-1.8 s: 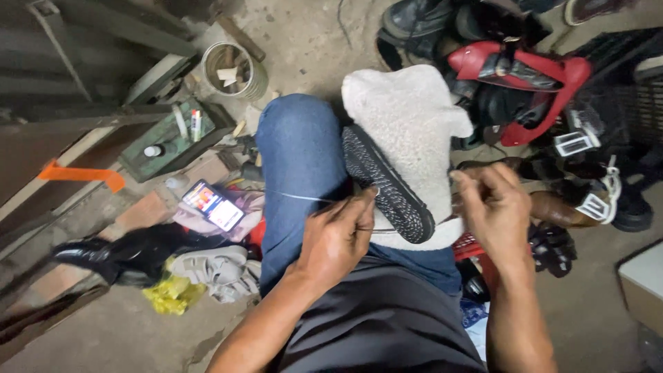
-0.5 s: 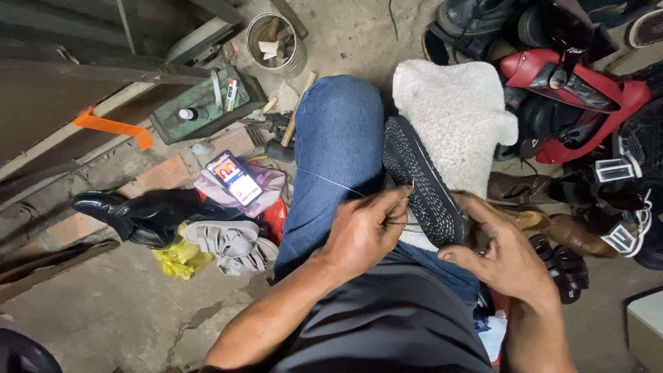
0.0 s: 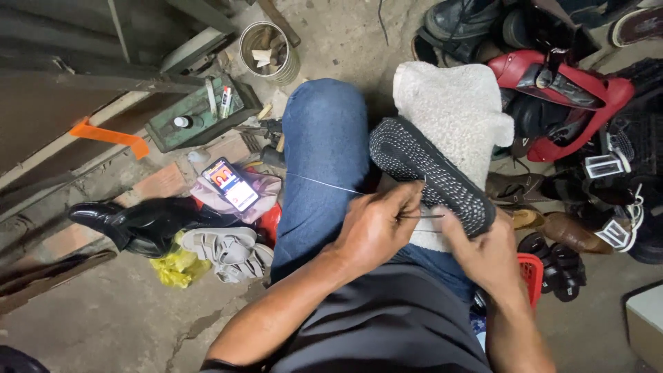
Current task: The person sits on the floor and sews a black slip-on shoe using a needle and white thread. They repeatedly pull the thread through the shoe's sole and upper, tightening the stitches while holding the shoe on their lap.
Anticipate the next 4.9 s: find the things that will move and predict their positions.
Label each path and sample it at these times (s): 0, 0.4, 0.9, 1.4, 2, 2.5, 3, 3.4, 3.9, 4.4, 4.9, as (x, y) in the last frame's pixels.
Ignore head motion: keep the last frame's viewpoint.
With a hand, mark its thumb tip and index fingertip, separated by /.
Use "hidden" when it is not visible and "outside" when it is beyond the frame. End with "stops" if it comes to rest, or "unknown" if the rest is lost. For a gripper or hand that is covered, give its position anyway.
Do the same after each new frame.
black shoe sole with white stitching: (432, 176) (443, 171) (438, 173) (439, 174) (430, 181) (439, 182) (462, 177) (473, 178) (477, 179) (452, 177) (409, 182)
wooden-handled sewing awl: (406, 217) (402, 179) (414, 183) (416, 183) (398, 182) (384, 185) (384, 185) (384, 185) (384, 185) (346, 188) (314, 191)
white thread: (331, 185) (354, 180) (339, 166) stops
left hand: (420, 204)/(420, 203) (400, 200)/(412, 181) (407, 213)/(432, 182) (403, 215)/(432, 182) (402, 204)/(429, 178) (211, 184)/(194, 167) (246, 196)/(200, 189) (248, 192)/(201, 190) (246, 194)/(201, 191) (408, 192)/(402, 162) (384, 188)/(386, 180)
right hand: (439, 216)/(451, 224) (476, 196)/(474, 218) (472, 205)/(471, 217) (472, 209)/(468, 205) (444, 221)/(455, 205) (452, 218)/(455, 205) (476, 211)/(486, 196) (488, 208)/(495, 209) (494, 209)/(498, 212) (459, 211)/(471, 197) (498, 181)/(515, 156)

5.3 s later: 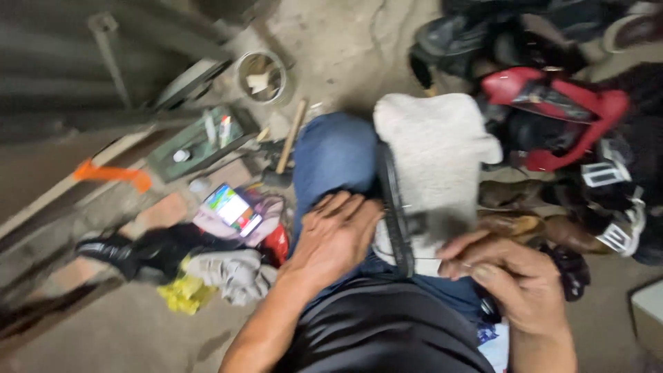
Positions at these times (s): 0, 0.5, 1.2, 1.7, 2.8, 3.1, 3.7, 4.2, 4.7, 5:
black shoe sole with white stitching: (395, 209) (403, 215) (393, 217) (399, 212) (406, 208) (407, 205) (412, 215) (420, 207) (431, 199) (432, 197)
wooden-handled sewing awl: (349, 218) (381, 219) (322, 234) (353, 256) (229, 217) (362, 235) (383, 259) (395, 255) (413, 220) (410, 216)
white thread: (386, 209) (432, 222) (373, 219) (352, 226) (326, 200) (381, 210) (338, 219) (338, 214) (336, 210) (349, 209)
left hand: (376, 216)/(377, 210) (390, 232)/(374, 218) (348, 228)/(342, 230) (374, 259)/(379, 256) (246, 215)/(233, 207) (376, 228)/(381, 222) (395, 239)/(403, 231) (409, 234)/(417, 225) (420, 237)/(433, 217) (402, 244)/(418, 208)
right hand: (474, 271)/(463, 269) (430, 244)/(431, 203) (453, 307)/(450, 295) (409, 270)/(423, 207) (414, 265)/(432, 254) (423, 266)/(451, 263) (441, 229)/(433, 230) (444, 272)/(448, 254) (449, 230)/(454, 234) (461, 228)/(461, 229)

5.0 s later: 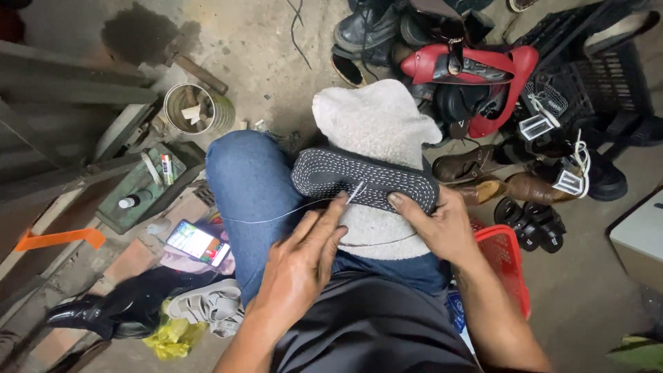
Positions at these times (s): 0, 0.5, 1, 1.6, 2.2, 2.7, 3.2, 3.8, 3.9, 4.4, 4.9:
black shoe sole with white stitching: (365, 181) (365, 182) (366, 185) (334, 208) (324, 214) (330, 216) (317, 216) (317, 216) (317, 216) (340, 203) (344, 197)
wooden-handled sewing awl: (334, 205) (337, 207) (330, 207) (317, 212) hidden hidden (241, 244) (258, 254) (273, 247) (290, 247) (309, 235)
white thread: (278, 217) (278, 217) (278, 217) (366, 199) (348, 232) (334, 219) (282, 221) (279, 214) (285, 210) (268, 215) (301, 211)
left hand: (338, 234)/(340, 196) (340, 231)/(355, 197) (327, 232)/(352, 199) (296, 232)/(314, 211) (306, 227)/(306, 220) (306, 231)/(313, 216) (276, 242)/(245, 245) (289, 238)/(286, 236) (299, 235)/(287, 218) (320, 241)/(322, 238) (320, 221)/(326, 216)
right hand: (398, 203)/(400, 204) (399, 204)/(400, 206) (389, 213)/(391, 206) (399, 190)/(407, 196) (365, 240)/(361, 236) (350, 226)/(341, 212) (351, 234)/(343, 197) (353, 271)/(346, 245) (326, 283)/(327, 219) (362, 244)/(359, 210) (372, 235)/(374, 220)

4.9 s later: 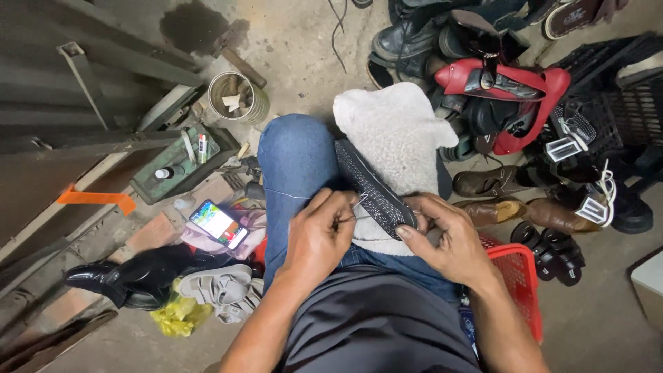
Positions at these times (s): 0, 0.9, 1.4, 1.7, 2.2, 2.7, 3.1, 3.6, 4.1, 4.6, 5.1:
black shoe sole with white stitching: (375, 190) (375, 188) (366, 188) (367, 187) (380, 190) (401, 209) (405, 244) (401, 247) (396, 182) (388, 154) (391, 169)
wooden-handled sewing awl: (338, 221) (349, 217) (216, 214) (336, 223) (361, 234) (363, 253) (353, 256) (359, 258) (360, 213) (361, 185) (361, 177)
white thread: (331, 199) (309, 195) (294, 198) (342, 200) (317, 209) (277, 260) (331, 233) (371, 239) (377, 198) (382, 167) (375, 177)
left hand: (349, 209)/(356, 205) (358, 202)/(359, 211) (223, 215)/(216, 207) (343, 213)/(344, 208) (370, 219)/(375, 207) (386, 243)/(396, 227) (384, 245)/(400, 241) (386, 253)/(400, 246) (373, 205)/(387, 192) (378, 172)/(389, 167) (361, 187)/(367, 183)
right hand: (400, 228)/(401, 215) (401, 225)/(402, 213) (385, 239)/(395, 227) (386, 236)/(399, 226) (461, 195)/(482, 175) (414, 238)/(427, 233) (536, 267)/(514, 295) (419, 288)/(413, 257) (423, 214)/(426, 232) (435, 201)/(422, 192) (412, 194)/(406, 189)

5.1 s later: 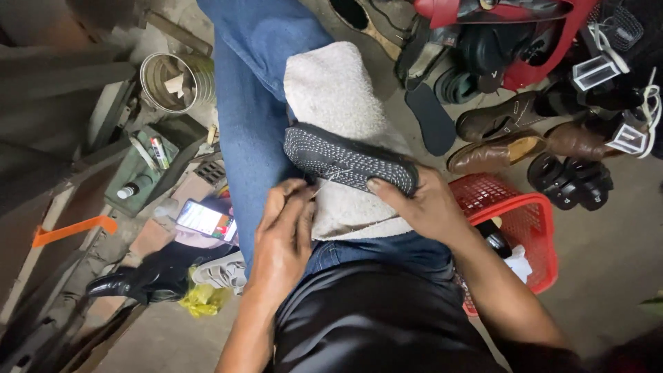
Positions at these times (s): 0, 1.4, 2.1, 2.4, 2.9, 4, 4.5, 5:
black shoe sole with white stitching: (350, 161) (327, 185) (308, 185) (314, 186) (300, 191) (328, 179) (331, 175) (325, 177)
wooden-handled sewing awl: (308, 191) (315, 202) (274, 220) (261, 226) (238, 236) (306, 228) (313, 201) (205, 248)
white thread: (331, 176) (352, 191) (326, 194) (325, 186) (275, 207) (322, 196) (321, 178) (280, 204)
left hand: (310, 203)/(317, 196) (305, 215)/(329, 202) (298, 199)/(296, 211) (307, 203)/(304, 207) (268, 232)/(240, 246) (326, 225)/(335, 221) (322, 189)/(322, 188) (215, 247)/(212, 245)
right hand: (377, 190)/(372, 180) (329, 215)/(346, 200) (338, 205)/(332, 206) (342, 188)/(328, 184) (337, 195)/(332, 186) (344, 193)/(359, 205) (352, 191)/(372, 208) (338, 199)/(358, 206)

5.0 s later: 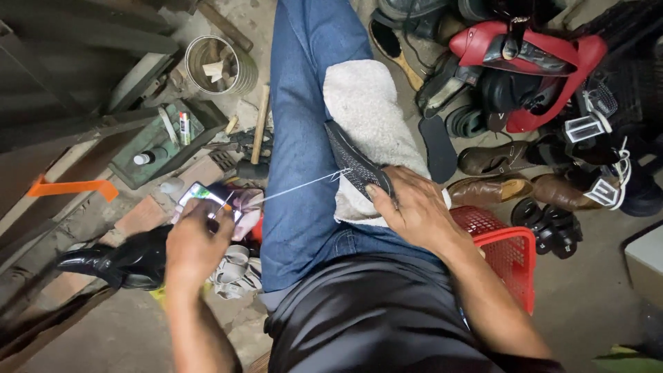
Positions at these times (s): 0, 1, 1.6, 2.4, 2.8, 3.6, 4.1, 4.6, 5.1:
black shoe sole with white stitching: (358, 163) (353, 164) (355, 161) (356, 160) (366, 155) (374, 151) (375, 151) (360, 158) (340, 163)
wooden-handled sewing awl: (217, 217) (341, 212) (341, 206) (338, 208) (353, 198) (352, 172) (352, 172) (340, 173) (330, 179)
white thread: (295, 189) (301, 188) (297, 175) (301, 176) (299, 176) (313, 167) (313, 167) (313, 167) (412, 148)
left hand: (228, 217)/(222, 216) (344, 191)/(350, 184) (345, 198)/(349, 179) (348, 190)/(354, 179) (361, 182)/(367, 175) (361, 191)/(377, 173) (356, 194)/(373, 176) (339, 192)/(359, 184) (324, 183)/(333, 183)
right hand: (370, 183)/(383, 195) (448, 159)/(453, 169) (468, 154)/(482, 160) (405, 182)/(395, 170) (398, 187)/(400, 199) (401, 171)/(405, 183) (402, 174)/(404, 182) (368, 191)/(385, 182) (415, 141)/(421, 127)

